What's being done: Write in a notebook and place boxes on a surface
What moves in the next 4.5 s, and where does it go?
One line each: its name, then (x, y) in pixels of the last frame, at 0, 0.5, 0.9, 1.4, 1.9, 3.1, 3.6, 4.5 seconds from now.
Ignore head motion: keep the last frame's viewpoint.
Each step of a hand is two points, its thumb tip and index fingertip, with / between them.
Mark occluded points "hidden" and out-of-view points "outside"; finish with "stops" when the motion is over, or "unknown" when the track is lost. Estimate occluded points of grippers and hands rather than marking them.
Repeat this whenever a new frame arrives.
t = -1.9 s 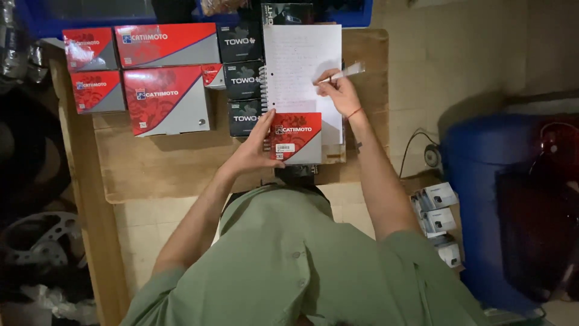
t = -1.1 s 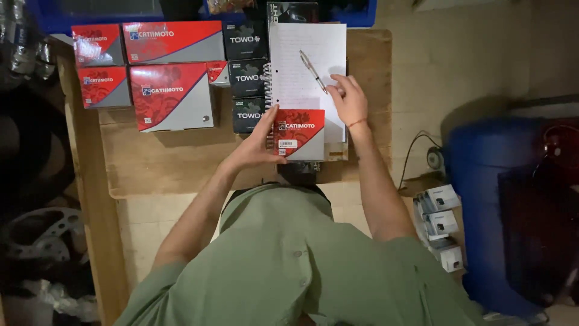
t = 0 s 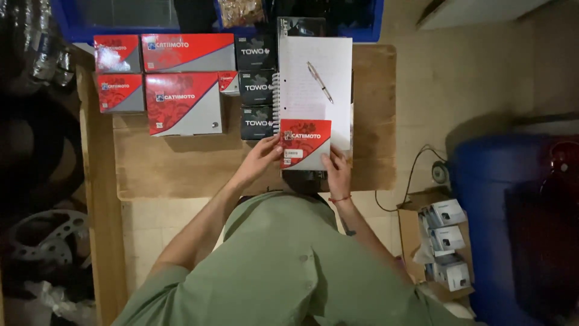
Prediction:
red and grey Catiimoto box with barcode sticker: (305, 145) (304, 138) (299, 134) (292, 131) (282, 134) (272, 139) (278, 143) (216, 140)
left hand: (282, 149)/(280, 137) (281, 148)/(272, 128) (274, 146)/(260, 112) (263, 139)/(254, 106) (252, 139)/(246, 104) (233, 143)/(232, 113) (244, 151)/(234, 119) (170, 152)/(165, 121)
right hand: (321, 154)/(324, 148) (322, 148)/(320, 140) (324, 140)/(327, 135) (325, 143)/(322, 135) (310, 134)/(310, 123) (294, 144)/(302, 122) (303, 141)/(303, 123) (250, 130)/(246, 122)

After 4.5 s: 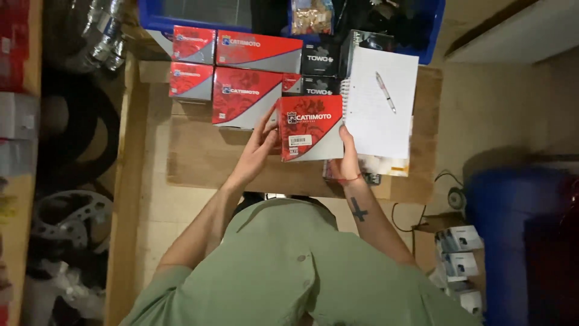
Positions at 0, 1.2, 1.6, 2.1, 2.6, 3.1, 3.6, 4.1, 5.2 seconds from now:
red and grey Catiimoto box with barcode sticker: (311, 129) (272, 132) (268, 132) (263, 133) (246, 137) (233, 137) (230, 128) (227, 127) (133, 133)
left hand: (275, 133)/(274, 104) (229, 133)/(232, 128) (225, 130)/(220, 139) (218, 135)/(218, 124) (208, 135)/(203, 108) (194, 139)/(193, 109) (191, 130)/(187, 104) (195, 136)/(183, 107) (82, 146)/(72, 110)
right hand: (343, 123)/(332, 117) (298, 133)/(296, 123) (294, 135)/(291, 125) (290, 136)/(289, 125) (274, 137)/(274, 124) (262, 138)/(264, 124) (258, 125)/(261, 112) (254, 123)/(248, 110) (173, 126)/(168, 109)

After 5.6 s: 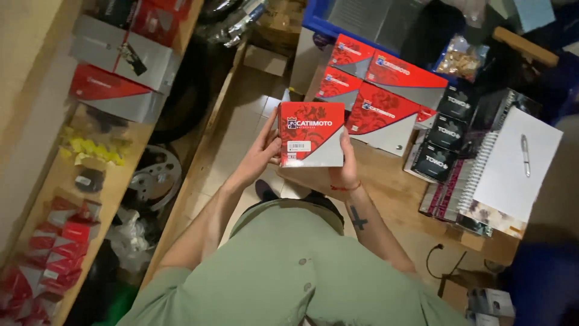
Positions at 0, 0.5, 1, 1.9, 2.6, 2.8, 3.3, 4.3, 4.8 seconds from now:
red and grey Catiimoto box with barcode sticker: (312, 134) (274, 132) (258, 127) (129, 122) (67, 120) (53, 110) (13, 86) outside outside
left hand: (281, 139)/(273, 109) (240, 142)/(234, 113) (225, 147)/(216, 122) (98, 163)/(72, 124) (43, 166)/(8, 135) (29, 159)/outside (16, 139)/outside (8, 142)/outside outside
right hand: (341, 135)/(338, 119) (308, 130)/(301, 115) (296, 124)/(287, 108) (188, 126)/(175, 94) (125, 133)/(116, 83) (116, 116)/(106, 74) (76, 74)/(65, 52) (3, 71)/outside (39, 100)/outside

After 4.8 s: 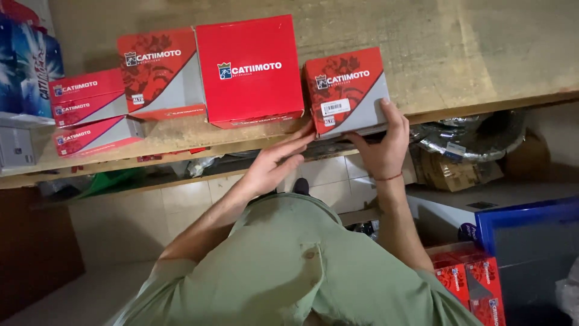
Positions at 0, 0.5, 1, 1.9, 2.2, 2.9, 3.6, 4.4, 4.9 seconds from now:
red and grey Catiimoto box with barcode sticker: (347, 92) (337, 65) (335, 62) (359, 126) (366, 137) (216, 141) (143, 92) (132, 62) (132, 55)
left hand: (303, 159)/(314, 136) (290, 155)/(298, 147) (283, 145)/(289, 132) (325, 159)/(309, 123) (325, 189)/(314, 131) (182, 199)/(154, 131) (99, 147)/(92, 97) (81, 101)/(87, 67) (84, 95)/(88, 59)
right hand: (346, 136)/(385, 102) (335, 112)/(372, 75) (334, 111)/(370, 70) (353, 163)/(381, 131) (355, 177)/(396, 148) (217, 176)/(247, 155) (164, 137)/(174, 106) (156, 115)/(173, 82) (159, 109)/(171, 74)

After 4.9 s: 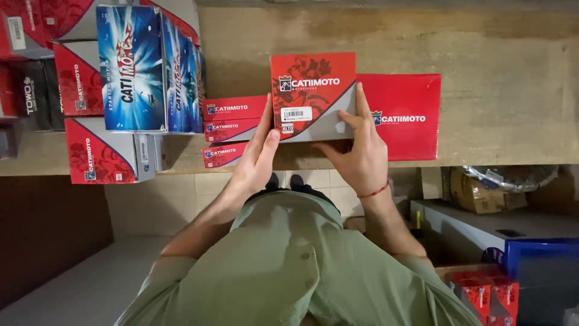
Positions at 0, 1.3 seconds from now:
left hand: (275, 132)/(274, 96) (290, 136)/(276, 100)
right hand: (312, 141)/(341, 117) (317, 139)/(331, 106)

